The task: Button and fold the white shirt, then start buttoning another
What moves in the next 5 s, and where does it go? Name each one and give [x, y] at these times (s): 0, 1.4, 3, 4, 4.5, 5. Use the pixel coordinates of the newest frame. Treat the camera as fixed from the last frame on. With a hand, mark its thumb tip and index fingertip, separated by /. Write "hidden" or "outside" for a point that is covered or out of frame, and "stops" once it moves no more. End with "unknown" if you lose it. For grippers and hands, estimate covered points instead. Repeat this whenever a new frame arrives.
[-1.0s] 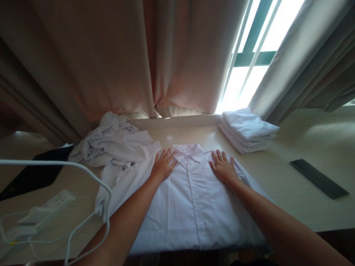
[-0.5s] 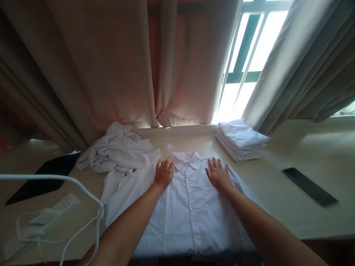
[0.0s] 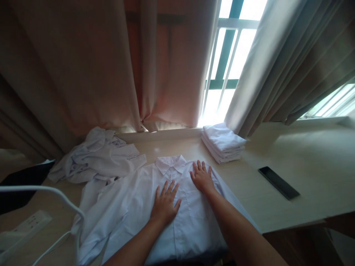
white button-up shirt: [175, 205] [177, 210] [176, 207] [175, 208] [171, 215] [162, 209]
right hand: [192, 173]/[195, 163] [250, 258]/[246, 253] [351, 223]/outside outside [336, 152]/[348, 145] [127, 192]/[133, 177]

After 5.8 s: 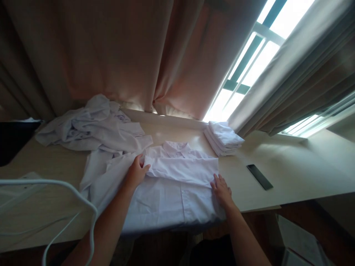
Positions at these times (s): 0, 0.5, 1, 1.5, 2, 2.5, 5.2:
white button-up shirt: [177, 188] [177, 185] [176, 185] [171, 188] [170, 190] [171, 193] [194, 216]
left hand: [149, 165]/[142, 155] [151, 168]/[147, 154] [151, 170]/[153, 164] [148, 177]/[148, 169] [142, 183]/[146, 172] [156, 188]/[158, 173] unknown
right hand: [214, 183]/[215, 175] [205, 166]/[212, 160] [203, 165]/[209, 159] [181, 175]/[184, 164] [180, 179]/[184, 166] unknown

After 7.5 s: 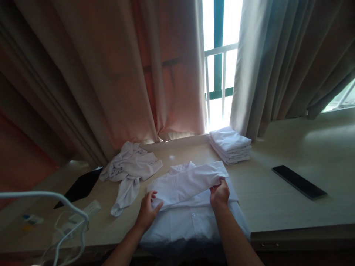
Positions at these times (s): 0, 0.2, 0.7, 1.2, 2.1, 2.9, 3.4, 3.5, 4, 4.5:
white button-up shirt: [191, 207] [190, 208] [189, 209] [189, 212] [189, 210] [187, 206] [185, 197] [185, 194] [185, 184] [185, 178]
left hand: [160, 202]/[157, 193] [153, 217]/[148, 205] [148, 218]/[153, 214] [146, 221]/[147, 220] [167, 204]/[164, 192] [172, 193]/[170, 183] [173, 176]/[171, 169] [173, 172]/[171, 165] unknown
right hand: [220, 178]/[218, 178] [215, 179]/[218, 178] [226, 185]/[229, 184] [226, 190]/[225, 186] [211, 194]/[215, 183] [203, 190]/[206, 181] [196, 173]/[201, 166] unknown

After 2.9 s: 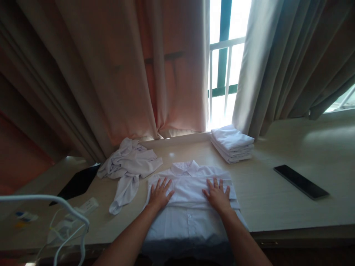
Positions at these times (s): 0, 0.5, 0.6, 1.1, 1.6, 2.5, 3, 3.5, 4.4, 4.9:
white button-up shirt: [189, 205] [186, 196] [186, 193] [186, 182] [186, 176] stops
left hand: [173, 192]/[171, 181] [174, 174]/[172, 166] [174, 170]/[172, 163] unknown
right hand: [205, 189]/[208, 179] [198, 172]/[202, 164] unknown

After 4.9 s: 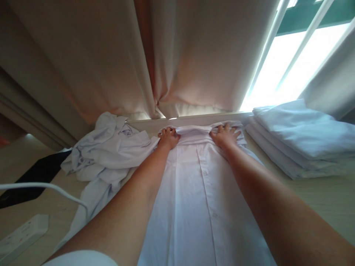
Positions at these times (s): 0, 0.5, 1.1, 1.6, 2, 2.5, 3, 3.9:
white button-up shirt: [201, 180] [202, 182] [202, 191] [203, 190] [204, 185] [202, 186] [200, 240] [206, 200]
left hand: [180, 135]/[176, 131] [179, 141]/[176, 135] [177, 150]/[177, 142] [177, 148]/[176, 140] [178, 144]/[176, 138] [178, 144]/[176, 137] [170, 180]/[165, 165] [177, 151]/[173, 142]
right hand: [212, 131]/[222, 127] [213, 137]/[220, 131] [215, 146]/[223, 138] [214, 145]/[221, 137] [213, 141]/[220, 133] [213, 142]/[220, 134] [218, 178]/[225, 163] [214, 148]/[220, 137]

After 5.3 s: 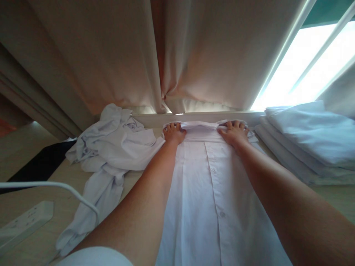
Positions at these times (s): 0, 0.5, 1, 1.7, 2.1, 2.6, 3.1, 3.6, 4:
white button-up shirt: [211, 177] [210, 177] [209, 177] [210, 183] [209, 185] [210, 194] [211, 253] outside outside
left hand: [186, 131]/[180, 126] [186, 131]/[180, 126] [186, 132]/[180, 127] [186, 135]/[181, 129] [186, 137]/[181, 130] [185, 146]/[181, 138] [177, 182]/[173, 166] outside/[157, 246] outside
right hand: [220, 130]/[228, 126] [221, 129]/[228, 126] [221, 129]/[228, 126] [222, 132]/[228, 128] [223, 136]/[229, 132] [227, 146]/[234, 140] [237, 184]/[245, 170] outside/[278, 262] outside

